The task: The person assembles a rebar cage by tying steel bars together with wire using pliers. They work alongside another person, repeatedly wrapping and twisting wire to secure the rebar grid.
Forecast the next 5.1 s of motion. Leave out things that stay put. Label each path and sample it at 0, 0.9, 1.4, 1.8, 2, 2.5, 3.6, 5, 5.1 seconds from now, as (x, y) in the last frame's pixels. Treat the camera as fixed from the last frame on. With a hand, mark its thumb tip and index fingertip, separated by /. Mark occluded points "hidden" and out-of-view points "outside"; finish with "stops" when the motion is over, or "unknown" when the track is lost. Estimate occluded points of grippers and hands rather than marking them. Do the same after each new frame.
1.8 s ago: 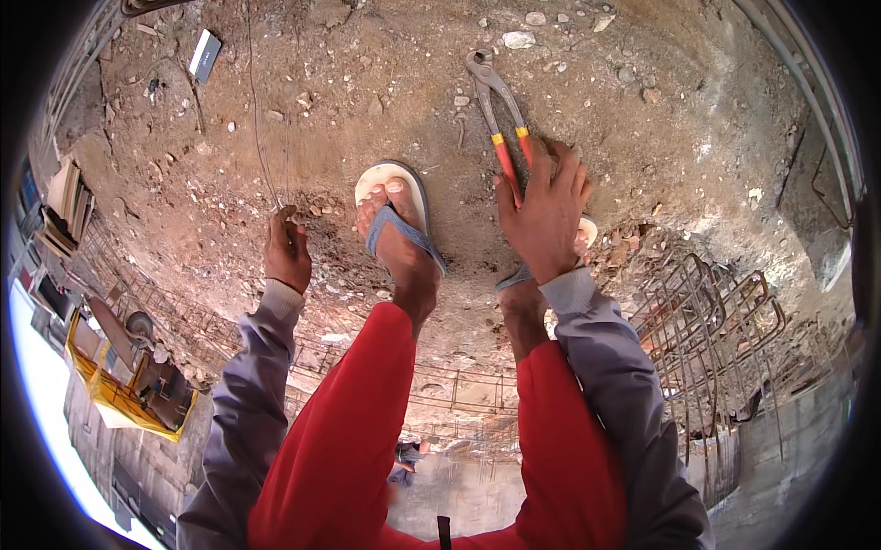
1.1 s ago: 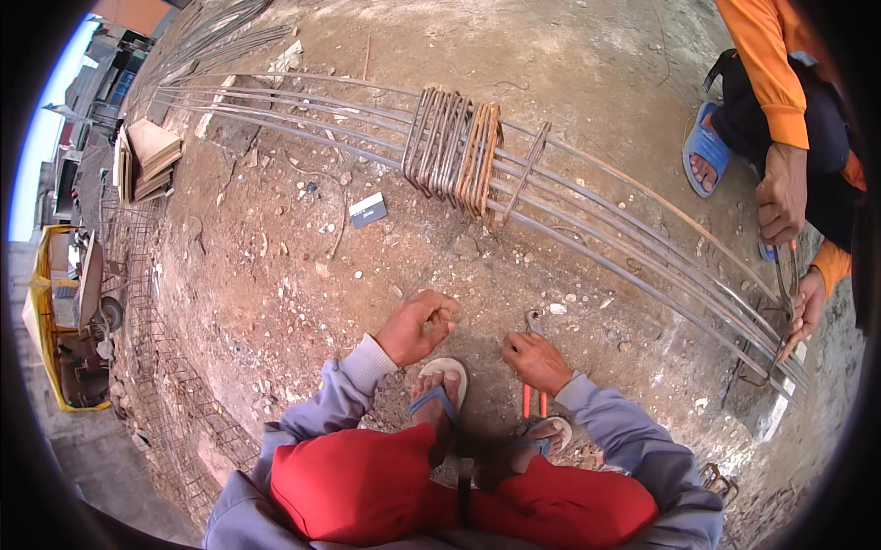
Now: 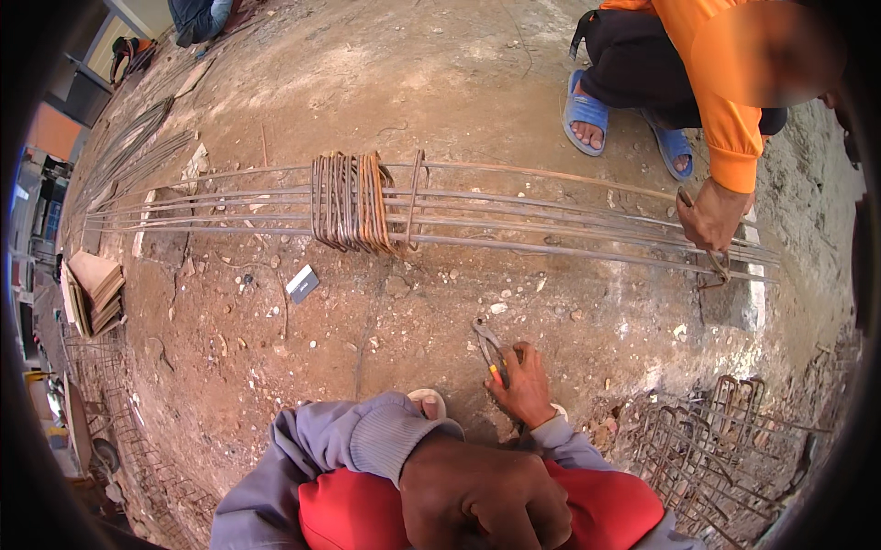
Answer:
pliers with red and yellow handles: (493, 353) (500, 360) (495, 357) (499, 359) (489, 359) (502, 362) (519, 371) stops
dark steel stirrup: (414, 198) (414, 198) (414, 198) (414, 198) (414, 198) (414, 198) (414, 198) (447, 202) (466, 202)
left hand: outside (651, 506)/(648, 472) (731, 545)/(726, 535) (764, 528)/(748, 526) outside/(743, 537) (472, 266)/(474, 228) (496, 248)/(485, 235) (443, 219)/(434, 220) (451, 221)/(442, 220)
right hand: (493, 380)/(505, 349) (505, 385)/(509, 372) (501, 377)/(502, 374) (508, 381)/(509, 373) (502, 380)/(501, 374) (511, 384)/(515, 374) (467, 166)/(463, 161) (502, 338)/(502, 325) (500, 339)/(502, 323)

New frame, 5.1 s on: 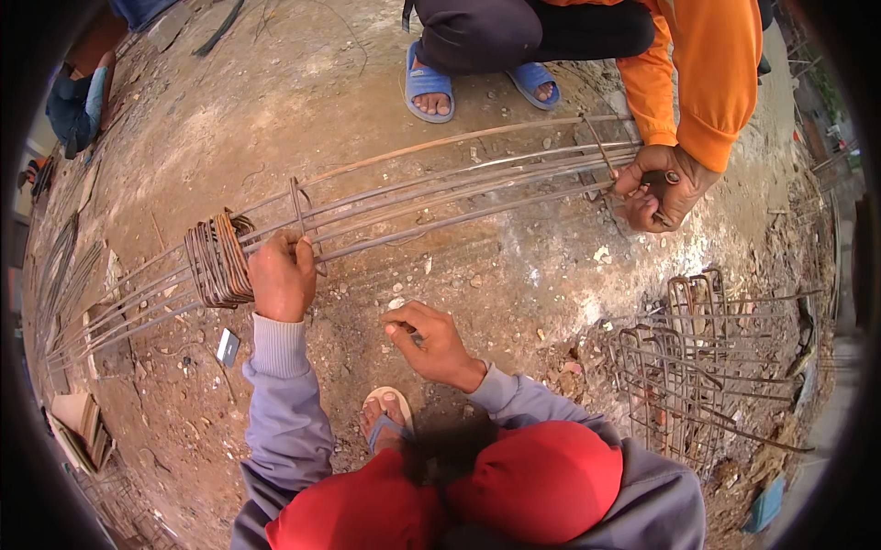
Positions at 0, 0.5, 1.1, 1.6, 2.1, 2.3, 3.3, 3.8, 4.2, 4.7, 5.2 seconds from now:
dark steel stirrup: (300, 217) (374, 186) (417, 183) (534, 168) (532, 165) (526, 156) (526, 175) stops
rusty orange stirrup: hidden hidden hidden hidden hidden hidden (231, 227) (366, 195) (421, 183) (423, 190) (435, 183)
left hand: (305, 238)/(299, 240) (372, 197)/(367, 203) (240, 245)/(229, 239) (241, 246)/(230, 239) (239, 248)/(232, 242) (239, 247)/(229, 240) (231, 227)/(221, 223) (368, 194)/(358, 187) (421, 183)/(406, 173) (412, 189)/(390, 176) (212, 254)/(184, 257)
right hand: (391, 332)/(387, 316) (384, 243)/(398, 233) (438, 205)/(448, 221) (541, 190)/(543, 196) (540, 191)/(544, 192) (539, 192)/(539, 194) (441, 316)/(442, 294) (430, 353)/(427, 337) (429, 349)/(427, 342) (433, 350)/(430, 345) (437, 346)/(434, 341)

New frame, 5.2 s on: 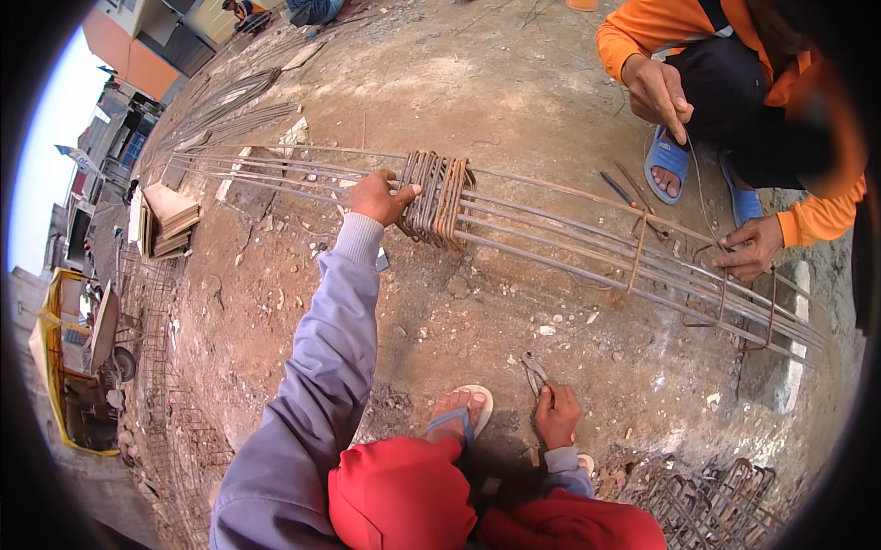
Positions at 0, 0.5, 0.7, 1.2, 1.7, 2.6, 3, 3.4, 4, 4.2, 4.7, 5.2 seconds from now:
bunch of steel stirrups: (412, 190) (410, 190) (409, 191) (343, 169) (316, 169) (315, 165) (284, 160) (288, 164) (289, 159) (256, 159) stops
pair of gray steel stirrups: hidden hidden hidden hidden hidden hidden hidden hidden hidden hidden (436, 195) (393, 179)
left hand: (417, 190)/(385, 176) (417, 201)/(397, 173) (424, 198)/(400, 164) (347, 179)/(332, 158) (321, 169)/(319, 173) (327, 171)/(318, 170) (281, 165)/(275, 167) (294, 170)/(285, 168) (300, 160)/(287, 148) (401, 188)/(384, 173) (438, 200)/(417, 180) (380, 189)/(369, 186)

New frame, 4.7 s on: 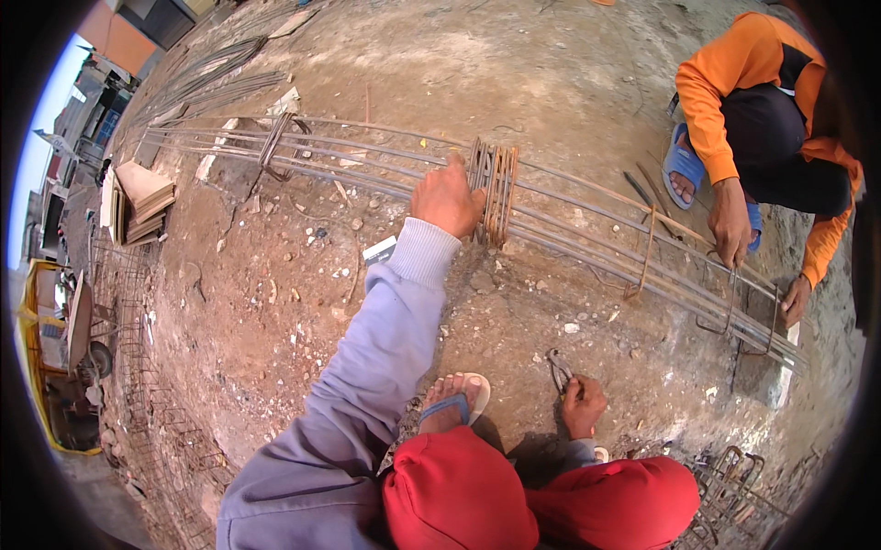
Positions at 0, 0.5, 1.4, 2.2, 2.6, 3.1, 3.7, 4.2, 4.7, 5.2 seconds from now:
gray steel stirrup: hidden (412, 160) (377, 161) (327, 152) (335, 147) (335, 142) (342, 145) (349, 143) (345, 141) (344, 148)
pair of gray steel stirrups: (479, 187) (424, 163) (407, 167) stops
left hand: (478, 192)/(453, 167) (406, 173)/(391, 169) (390, 155)/(376, 162) (334, 135)/(335, 139) (320, 163)/(328, 150) (310, 159)/(316, 151) (330, 142)/(318, 133) (335, 137)/(314, 148) (327, 150)/(314, 156) (324, 172)/(306, 168)

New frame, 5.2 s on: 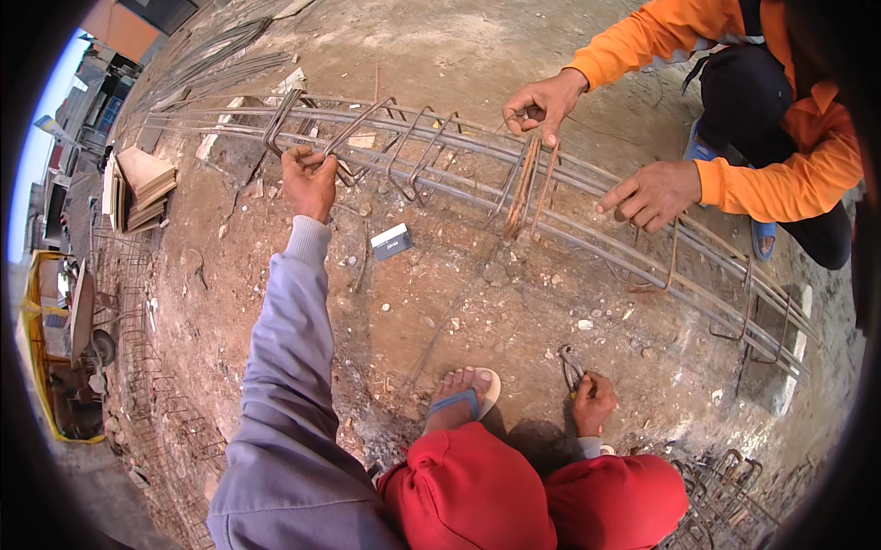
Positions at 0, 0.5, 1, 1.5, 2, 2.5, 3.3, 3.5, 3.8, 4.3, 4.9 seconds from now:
pliers with red and yellow handles: (573, 370) (575, 372) (576, 372) (571, 369) (574, 371) (573, 370) (575, 388) stops
gray steel stirrup: (354, 129) (355, 126) (365, 119) (338, 124) (345, 122) (348, 122) (348, 121) (391, 123) (390, 123) (368, 123) (379, 123)
gray steel stirrup: hidden hidden hidden hidden hidden hidden (367, 127) (423, 147) (423, 142) (400, 119) (401, 119)
left hand: (331, 154)/(313, 150) (334, 155)/(332, 142) (349, 141)/(334, 136) (317, 140)/(315, 144) (323, 150)/(309, 146) (323, 145)/(317, 135) (328, 137)/(327, 143) (370, 146)/(361, 148) (370, 142)/(363, 137) (360, 128)/(357, 129) (362, 122)/(363, 121)
right hand: (589, 379)/(589, 375) (591, 380)/(591, 376) (591, 380)/(591, 376) (588, 378)/(589, 375) (591, 379)/(591, 376) (591, 379)/(591, 375) (579, 350)/(582, 341) (551, 236)/(551, 217) (425, 97)/(414, 71) (423, 96)/(417, 93) (428, 106)/(419, 101)

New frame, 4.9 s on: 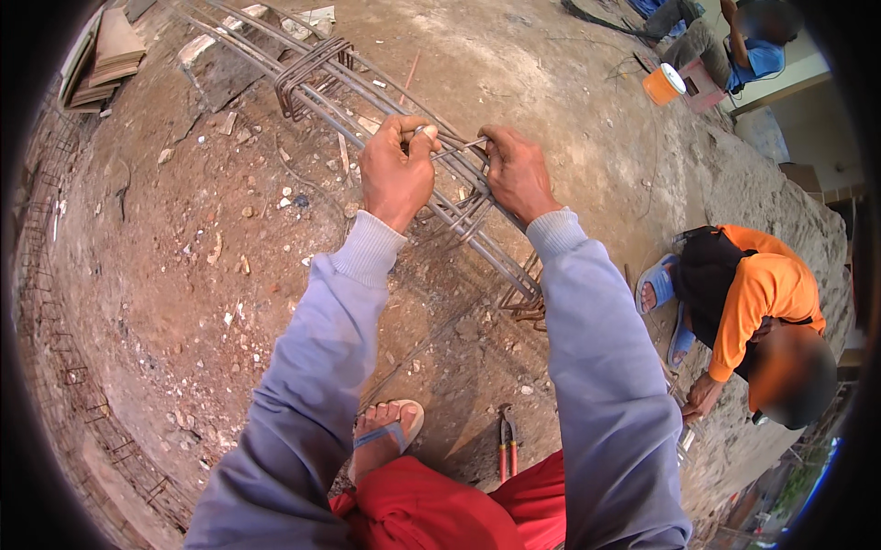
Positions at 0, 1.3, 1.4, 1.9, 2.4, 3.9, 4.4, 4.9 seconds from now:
pliers with red and yellow handles: (508, 441) (508, 441) (508, 441) (508, 441) (508, 441) (508, 441) (508, 441) (490, 428)
gray steel stirrup: (443, 142) (398, 133) (399, 122) (318, 79) (335, 86) (339, 79) (342, 90) (362, 100)
gray steel stirrup: (463, 148) (421, 158) (422, 137) (400, 131) stops
pair of gray steel stirrups: (471, 217) (471, 217) (471, 217) (471, 217) (471, 217) (471, 217) (471, 217) (487, 196)
left hand: (427, 130)/(424, 127) (371, 149)/(365, 138) (368, 137)/(362, 124) (307, 103)/(299, 89) (322, 113)/(313, 96) (294, 105)/(293, 89) (294, 119)/(303, 95) (459, 207)/(453, 183)
right hand: (492, 148)/(484, 137) (457, 143)/(461, 133) (463, 118)/(459, 114) (445, 111)/(449, 108) (502, 178)/(504, 149) (571, 483)/(572, 472) (555, 467)/(557, 454) (483, 445)/(505, 426)

